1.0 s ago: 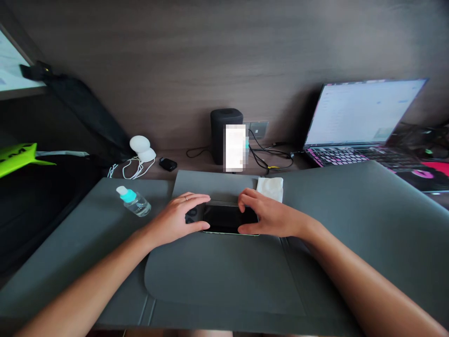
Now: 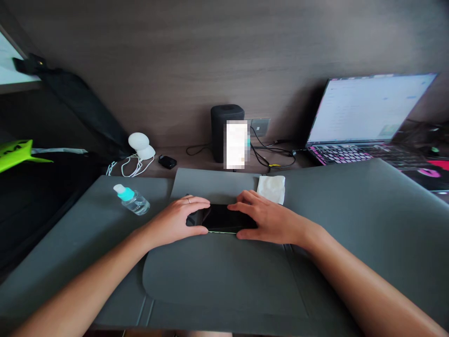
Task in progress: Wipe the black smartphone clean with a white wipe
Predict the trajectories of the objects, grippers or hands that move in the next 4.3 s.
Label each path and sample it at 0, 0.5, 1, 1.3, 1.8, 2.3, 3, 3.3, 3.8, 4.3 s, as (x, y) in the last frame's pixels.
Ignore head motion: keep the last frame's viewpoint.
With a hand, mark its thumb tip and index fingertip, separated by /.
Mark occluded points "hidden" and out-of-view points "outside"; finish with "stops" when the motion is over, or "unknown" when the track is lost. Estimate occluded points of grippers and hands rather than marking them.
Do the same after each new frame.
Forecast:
white wipe: (271, 189) (271, 189) (271, 189) (271, 189) (271, 189) (271, 189) (271, 189) (267, 186) (267, 185) (225, 203)
right hand: (238, 234)/(227, 206) (238, 235)/(225, 208) (238, 235)/(225, 207) (238, 235)/(225, 208) (237, 236)/(225, 208) (238, 236)/(226, 208) (222, 231)/(219, 220) (254, 195)/(252, 189) (265, 190)/(264, 189) (224, 218)/(223, 220)

